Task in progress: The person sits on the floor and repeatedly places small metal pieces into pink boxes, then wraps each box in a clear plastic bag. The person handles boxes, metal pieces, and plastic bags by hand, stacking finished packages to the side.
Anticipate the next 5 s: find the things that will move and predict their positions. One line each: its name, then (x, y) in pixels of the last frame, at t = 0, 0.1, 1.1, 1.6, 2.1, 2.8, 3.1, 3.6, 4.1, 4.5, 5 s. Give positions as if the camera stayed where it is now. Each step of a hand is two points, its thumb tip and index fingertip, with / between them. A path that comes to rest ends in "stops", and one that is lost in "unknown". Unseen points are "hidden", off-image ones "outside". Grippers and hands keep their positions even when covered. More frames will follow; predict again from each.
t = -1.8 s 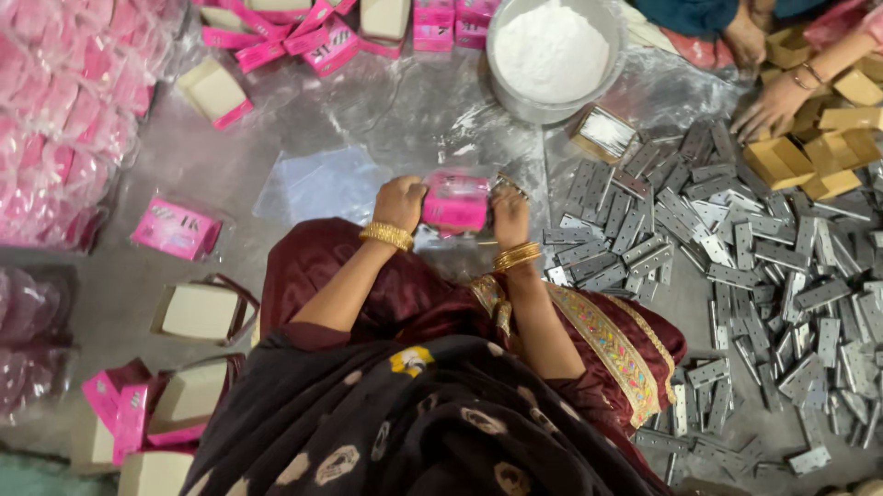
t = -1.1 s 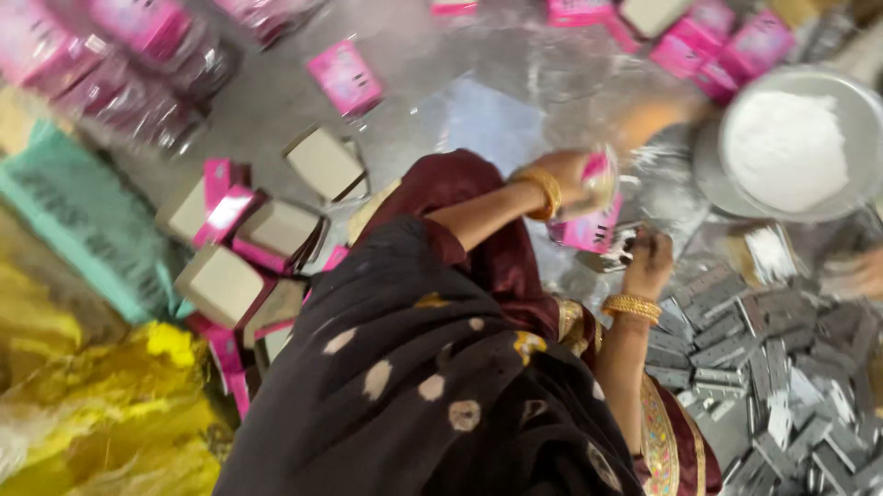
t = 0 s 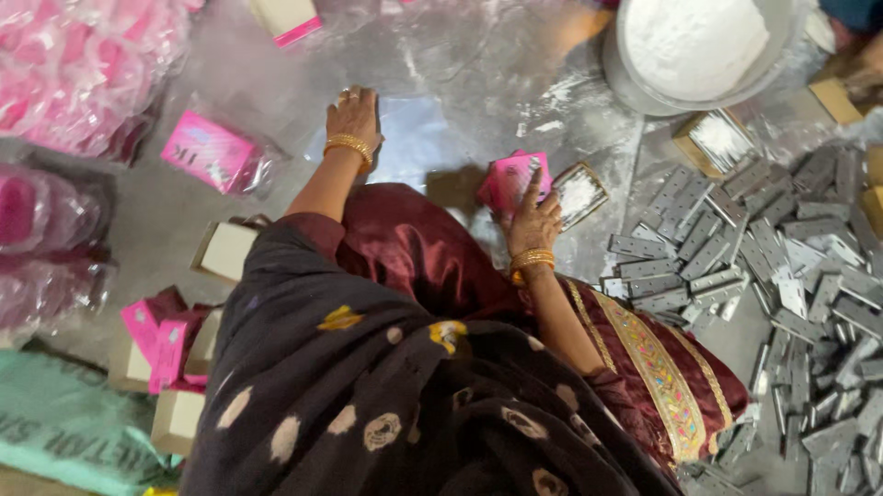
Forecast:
clear plastic bag: hidden hidden (406, 100) (525, 205) (543, 214) (544, 228) (544, 226) (515, 227) (503, 176) (511, 176) (518, 179)
left hand: (372, 134)/(364, 94) (387, 136)/(381, 102) (405, 99)/(396, 81) (546, 180)/(551, 147) (559, 163)/(537, 170) (557, 197)/(545, 187) (568, 173)/(567, 169) (505, 169)/(506, 175) (482, 133)/(489, 133) (487, 132)/(488, 135) (493, 128)/(499, 125)
right hand: (502, 215)/(543, 169) (501, 216)/(545, 169) (490, 197)/(544, 166) (541, 187)/(539, 178) (560, 196)/(568, 174) (563, 200)/(560, 184) (561, 198)/(558, 193) (549, 208)/(544, 203) (533, 162)/(527, 164) (544, 167)/(537, 158) (536, 176)/(529, 176)

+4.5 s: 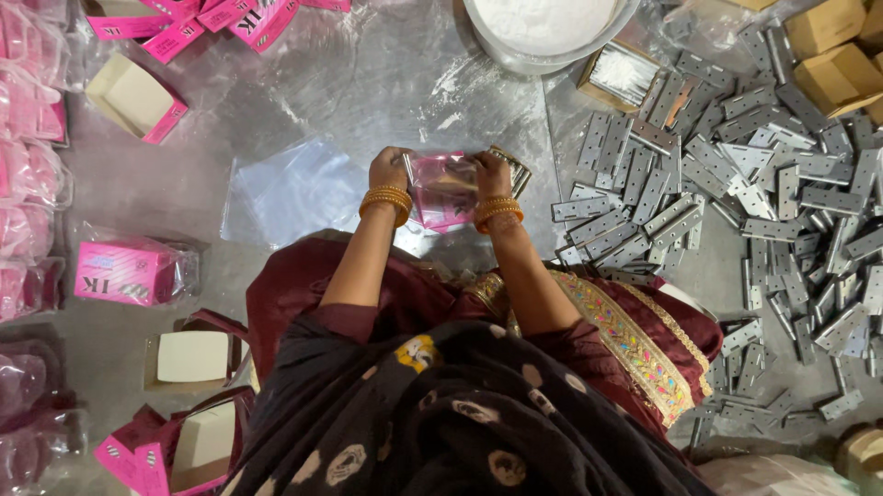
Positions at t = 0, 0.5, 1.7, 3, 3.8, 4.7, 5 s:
pink IK box: (444, 186) (438, 184) (445, 177) (138, 265) stops
clear plastic bag: (444, 186) (449, 186) (446, 194) (176, 271) stops
cardboard tray of hinges: (512, 171) (512, 171) (512, 171) (511, 175) (518, 176) (469, 180) (470, 189)
left hand: (410, 157)/(412, 158) (409, 152)/(413, 147) (415, 183)/(406, 185) (303, 177)/(298, 175) (301, 184)/(296, 199) (293, 183)/(292, 179) (294, 200)/(285, 198)
right hand: (478, 165)/(469, 159) (474, 176)/(468, 178) (479, 177)/(478, 179) (486, 187)/(545, 169) (495, 184)/(554, 160) (495, 187)/(499, 140) (566, 157)/(595, 133)

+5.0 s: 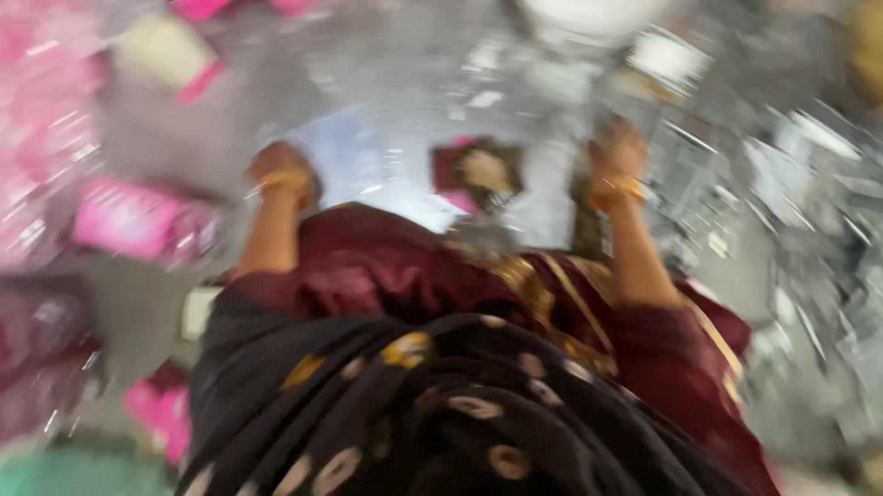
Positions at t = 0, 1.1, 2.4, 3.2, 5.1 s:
pink box lid: (168, 55) (574, 185) (482, 175) (485, 169) (458, 177)
cardboard tray of hinges: (665, 62) (665, 62) (665, 62) (665, 62) (536, 142)
left hand: (304, 170)/(295, 167) (500, 184)/(496, 163) (478, 125)/(477, 134) (456, 118)/(460, 130) (262, 77)/(250, 97)
right hand: (589, 142)/(622, 118) (536, 199)/(593, 165) (464, 175)/(506, 115) (474, 193)/(504, 140) (537, 171)/(562, 119)

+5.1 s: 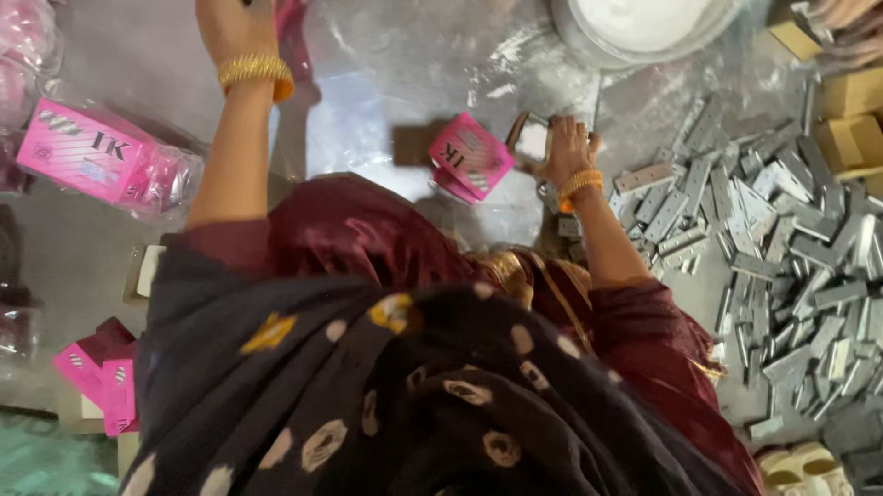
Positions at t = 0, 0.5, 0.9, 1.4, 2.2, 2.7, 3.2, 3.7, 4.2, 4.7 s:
cardboard tray of hinges: (533, 139) (474, 141) (495, 168) hidden hidden hidden hidden hidden hidden hidden
pink box lid: (290, 34) (389, 111) (557, 132) (495, 139) (467, 130) (472, 133) (505, 139) stops
pink box lid: hidden hidden (405, 144) (405, 144) (372, 136) (406, 38) (423, 18) outside stops
clear plastic bag: hidden hidden hidden hidden hidden hidden (480, 215) (554, 156) (567, 108) (567, 104)
left hand: outside/(247, 17) (388, 91)/(393, 75) (525, 135)/(529, 107) (476, 105)/(472, 102) (424, 101)/(422, 92) (372, 68)/(362, 62) (427, 190)/(420, 177) (522, 184)/(516, 175) (548, 136)/(534, 125) (547, 130)/(544, 114)
right hand: (526, 169)/(559, 123) (457, 163)/(512, 124) (517, 166)/(580, 110) (478, 168)/(537, 106) (438, 146)/(470, 77) (467, 164)/(502, 99) (508, 224)/(515, 207) (578, 185)/(579, 180) (564, 174)/(578, 147) (567, 126)/(578, 111)

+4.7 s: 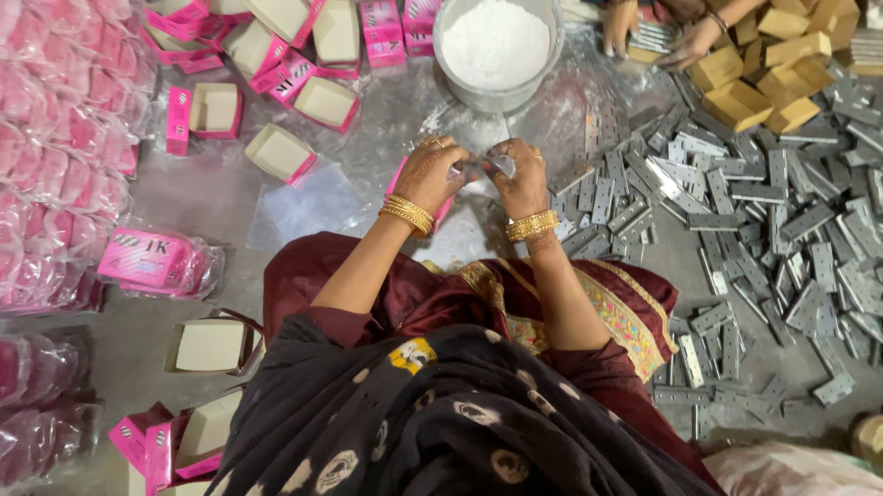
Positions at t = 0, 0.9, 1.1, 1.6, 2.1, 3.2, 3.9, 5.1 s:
pink box lid: (414, 190) (414, 190) (414, 190) (414, 190) (414, 190) (423, 180) (429, 183) (310, 241)
clear plastic bag: (479, 152) (442, 210) (453, 209) (446, 211) (436, 227) (409, 175) (421, 156) (294, 239)
left hand: (469, 177)/(462, 165) (467, 164)/(452, 166) (467, 167)/(449, 171) (441, 160)/(439, 175) (425, 208)/(430, 208) (411, 173)/(415, 162) (407, 185)/(411, 174) (403, 214)/(400, 214)
right hand: (489, 168)/(492, 154) (475, 171)/(477, 157) (472, 173)/(475, 166) (483, 177)/(478, 172) (479, 192)/(477, 186) (481, 178)/(479, 187) (474, 189)/(475, 197) (465, 212)/(459, 209)

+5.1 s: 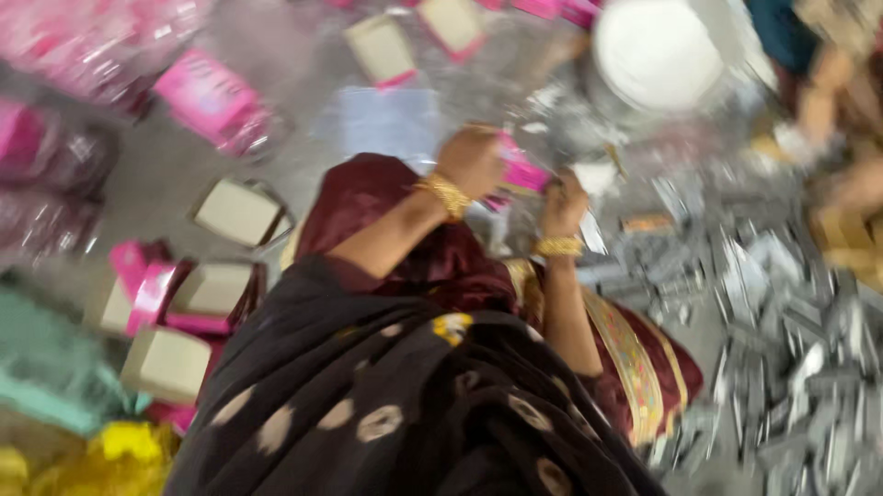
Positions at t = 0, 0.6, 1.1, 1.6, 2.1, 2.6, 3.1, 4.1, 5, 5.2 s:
pink box lid: (517, 165) (311, 136) (57, 99) (133, 94) (185, 90) (228, 90) stops
pink box lid: (381, 51) (381, 51) (381, 51) (381, 51) (381, 51) (353, 12) (399, 34) (599, 196) (530, 162) (507, 161)
clear plastic bag: (517, 158) (268, 157) (32, 115) (138, 105) (196, 100) (230, 106) stops
cardboard tray of hinges: (593, 179) (593, 179) (593, 179) (593, 179) (613, 173) (568, 158) (544, 157) (507, 147) (493, 157) (482, 154)
left hand: (504, 155)/(501, 153) (439, 122)/(419, 84) (231, 79)/(201, 42) unknown
right hand: (557, 185)/(554, 178) (572, 194)/(569, 191) (575, 231)/(573, 229) (583, 237)/(586, 240) (611, 174)/(664, 183) (551, 183)/(606, 150) (529, 179)/(596, 134) (595, 205)/(609, 195) (508, 199)/(569, 140) (501, 191)/(545, 121)

